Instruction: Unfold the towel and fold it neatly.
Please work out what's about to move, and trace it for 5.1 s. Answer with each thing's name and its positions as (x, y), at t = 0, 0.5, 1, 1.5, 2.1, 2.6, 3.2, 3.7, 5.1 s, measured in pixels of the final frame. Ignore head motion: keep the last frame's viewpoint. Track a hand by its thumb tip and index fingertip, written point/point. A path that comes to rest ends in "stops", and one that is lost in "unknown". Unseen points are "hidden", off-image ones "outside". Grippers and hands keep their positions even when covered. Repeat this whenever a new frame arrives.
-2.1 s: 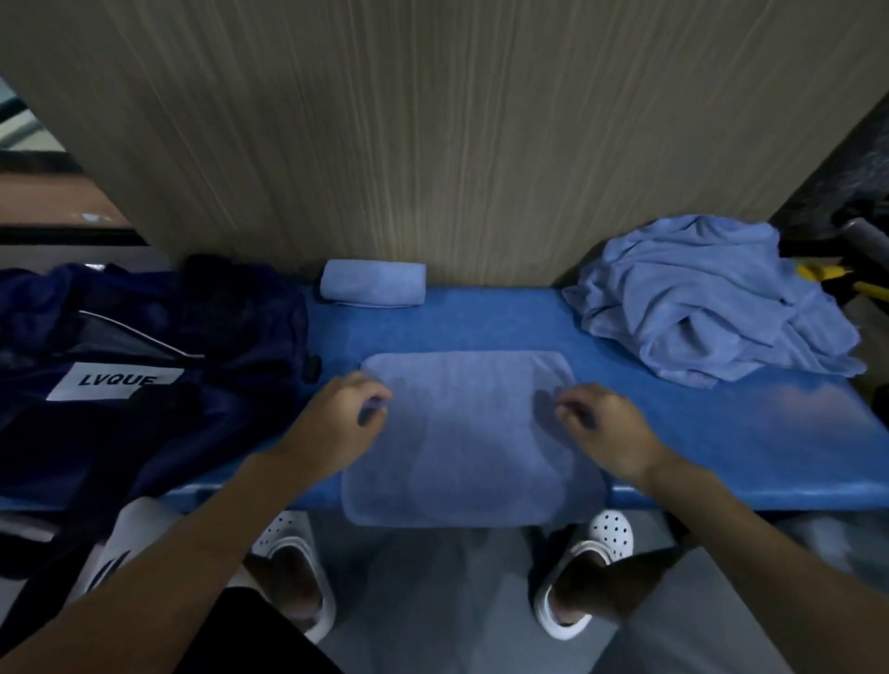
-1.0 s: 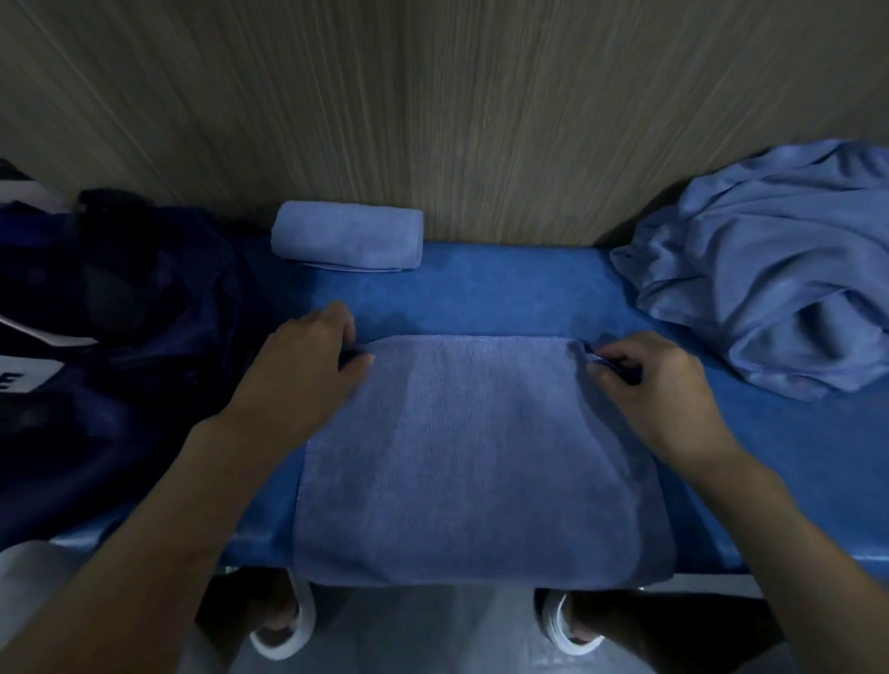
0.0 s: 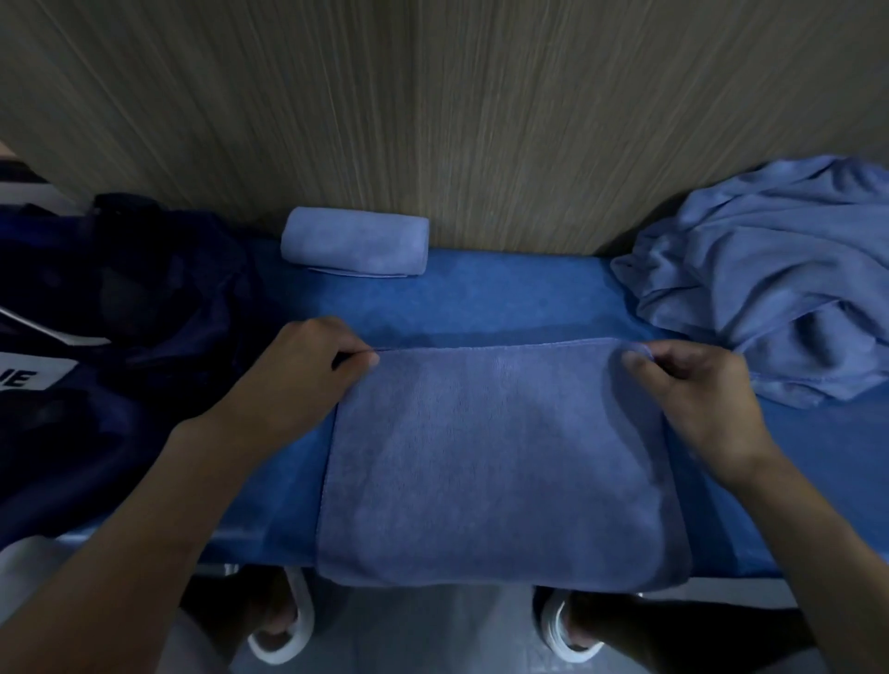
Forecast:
blue microfiber towel: (500, 466) (526, 473) (782, 604) hidden hidden outside (702, 238) (514, 563) (488, 454)
left hand: (371, 355)/(366, 375) (347, 325)/(349, 331) unknown
right hand: (626, 350)/(619, 364) (739, 344)/(755, 351) unknown

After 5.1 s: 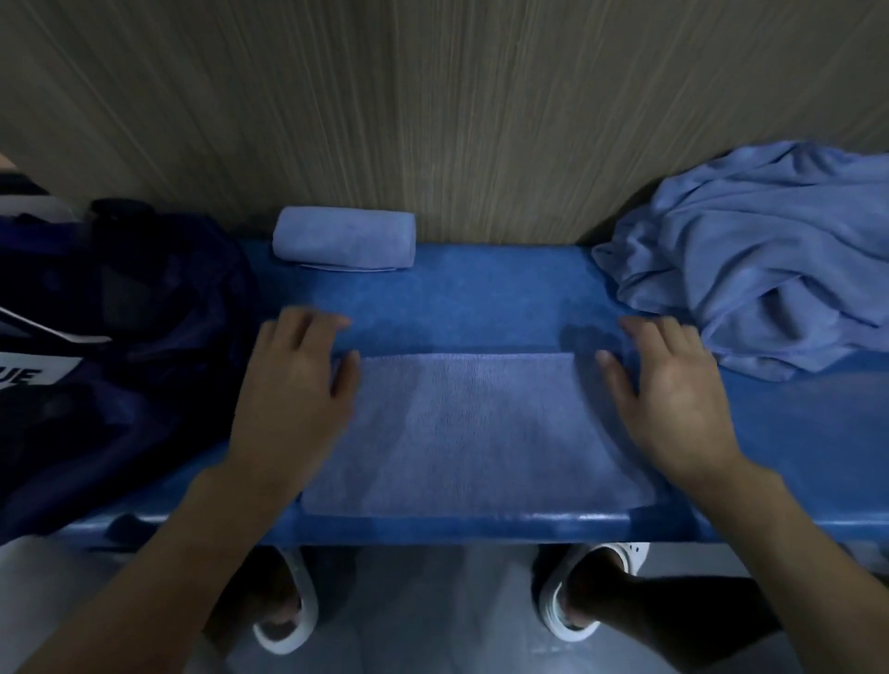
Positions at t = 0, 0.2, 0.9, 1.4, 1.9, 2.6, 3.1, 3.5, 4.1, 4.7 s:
left hand: (343, 353)/(344, 333) (436, 421)/(439, 381) (459, 451)/(455, 385) (429, 435)/(431, 372) (425, 442)/(413, 404) (436, 418)/(442, 374) (410, 338)/(385, 330) (407, 328)/(399, 312) (414, 317)/(413, 307) (417, 356)/(420, 345)
right hand: (605, 351)/(622, 334) (513, 430)/(516, 385) (495, 446)/(486, 394) (529, 417)/(511, 372) (498, 443)/(488, 401) (485, 431)/(492, 405) (497, 328)/(523, 331) (500, 336)/(514, 341) (533, 316)/(544, 315) (536, 353)/(531, 353)

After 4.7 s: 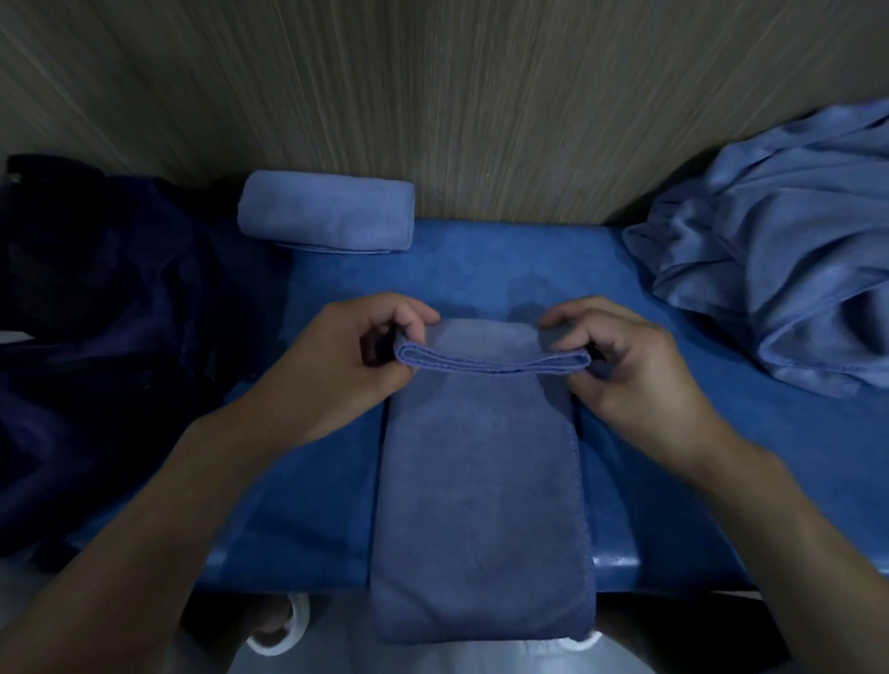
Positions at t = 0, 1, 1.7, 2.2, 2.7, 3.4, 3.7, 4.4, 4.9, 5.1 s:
blue microfiber towel: (485, 472) (484, 473) (485, 475) (489, 455) (489, 467) (490, 397) (497, 406) (477, 412) (478, 321) (475, 263)
left hand: (414, 362)/(419, 353) (431, 382)/(421, 367) (437, 392)/(430, 314) (448, 420)/(433, 362) (443, 404)/(435, 374) (422, 393)/(441, 355) (456, 450)/(439, 403) (466, 441)/(471, 358) (358, 270)/(371, 215) (357, 266)/(370, 207)
right hand: (558, 361)/(553, 362) (542, 387)/(560, 378) (535, 398)/(546, 346) (536, 413)/(561, 365) (548, 395)/(567, 375) (555, 393)/(555, 346) (521, 431)/(564, 389) (497, 454)/(488, 377) (497, 353)/(488, 283) (492, 289)/(485, 224)

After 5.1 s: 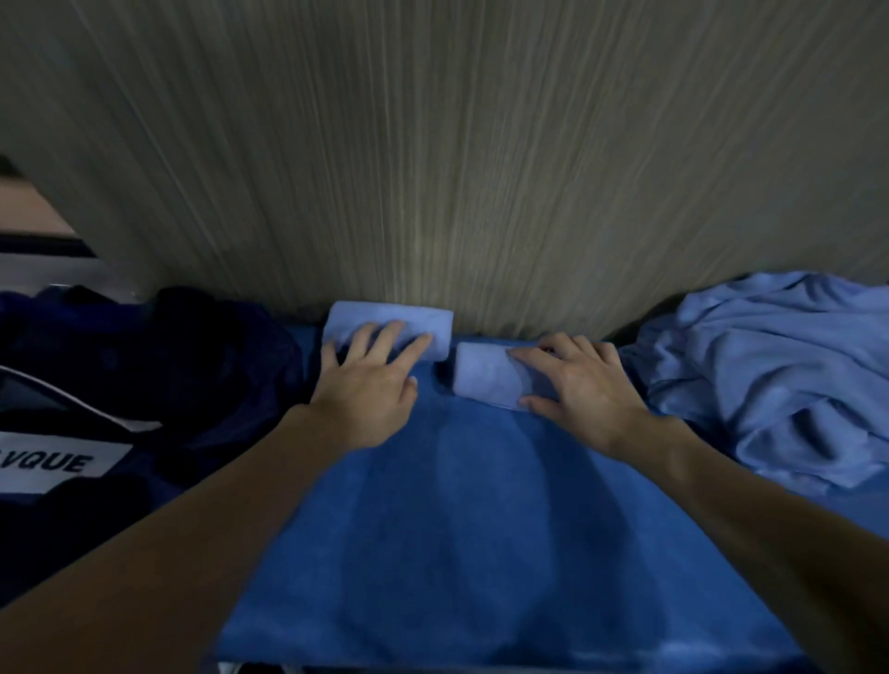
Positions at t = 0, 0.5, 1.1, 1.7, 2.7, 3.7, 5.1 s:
blue microfiber towel: (506, 375) (498, 339) (515, 339) stops
blue microfiber towel: hidden hidden (769, 380) (839, 382) (510, 524) (523, 501) (571, 532)
left hand: (411, 374)/(423, 330) (426, 353)/(429, 333) (722, 318)/(706, 308) (793, 294)/(788, 303) (410, 502)/(378, 528) (359, 364)/(354, 346) (440, 498)/(442, 513)
right hand: (517, 395)/(511, 345) (510, 354)/(501, 310) (824, 330)/(833, 306) outside/(885, 341) (647, 507)/(659, 500) (705, 465)/(743, 495) (767, 505)/(794, 561)

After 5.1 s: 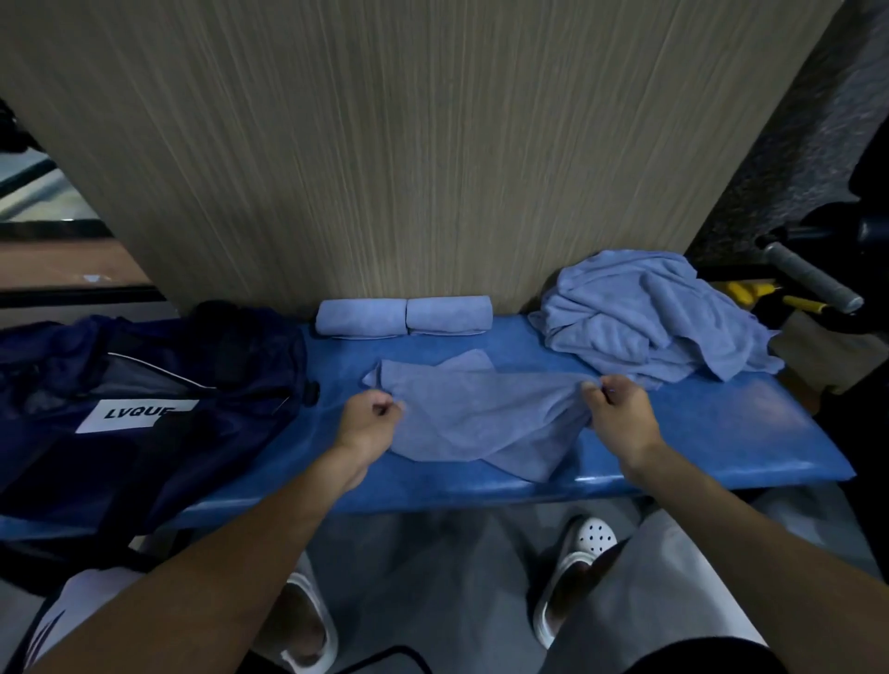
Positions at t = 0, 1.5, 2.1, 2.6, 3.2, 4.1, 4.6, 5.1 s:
blue microfiber towel: (479, 414) (452, 319) (450, 305) (462, 319) (474, 262) (461, 454) stops
left hand: (399, 405)/(400, 411) (287, 198)/(285, 163) (270, 177)/(267, 146) (273, 186)/(280, 202) (287, 154)/(302, 162) (372, 430)/(353, 453) (388, 405)/(394, 395) (398, 393)/(393, 379)
right hand: (587, 380)/(596, 404) (629, 209)/(627, 190) (643, 197)/(642, 201) (655, 202)/(655, 217) (668, 189)/(672, 195) (569, 437)/(565, 440) (532, 408)/(530, 401) (512, 401)/(514, 389)

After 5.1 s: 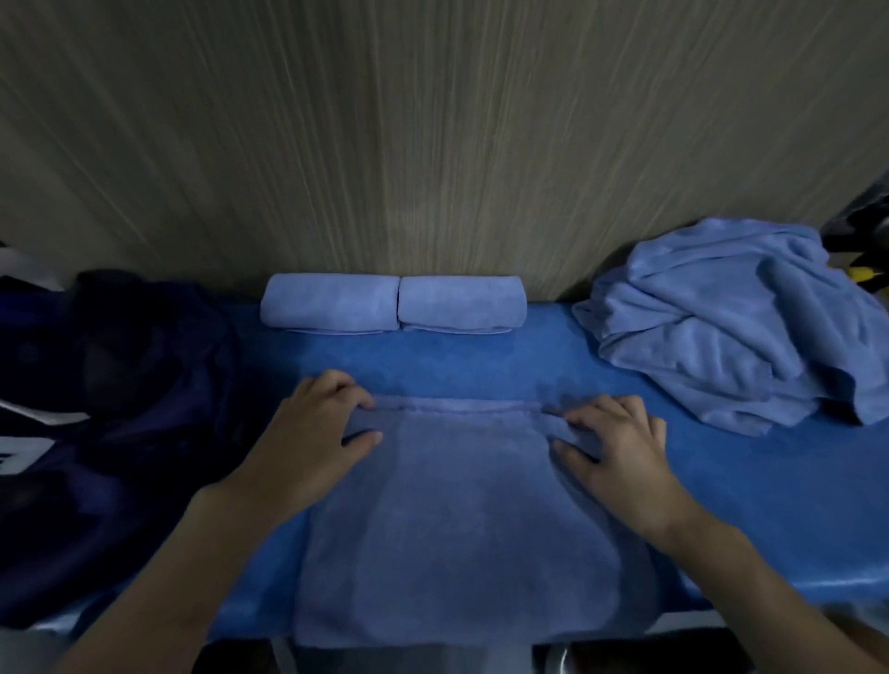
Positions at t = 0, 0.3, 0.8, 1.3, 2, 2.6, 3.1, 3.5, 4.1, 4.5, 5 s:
blue microfiber towel: (475, 520) (476, 520) (475, 519) (477, 520) (661, 586) hidden hidden hidden hidden hidden hidden
left hand: (382, 427)/(374, 403) (371, 430)/(352, 425) (370, 422)/(368, 423) (359, 408)/(354, 417) (182, 252)/(159, 237) unknown
right hand: (552, 444)/(555, 425) (568, 432)/(588, 433) (570, 429)/(597, 450) (609, 412)/(606, 417) outside unknown

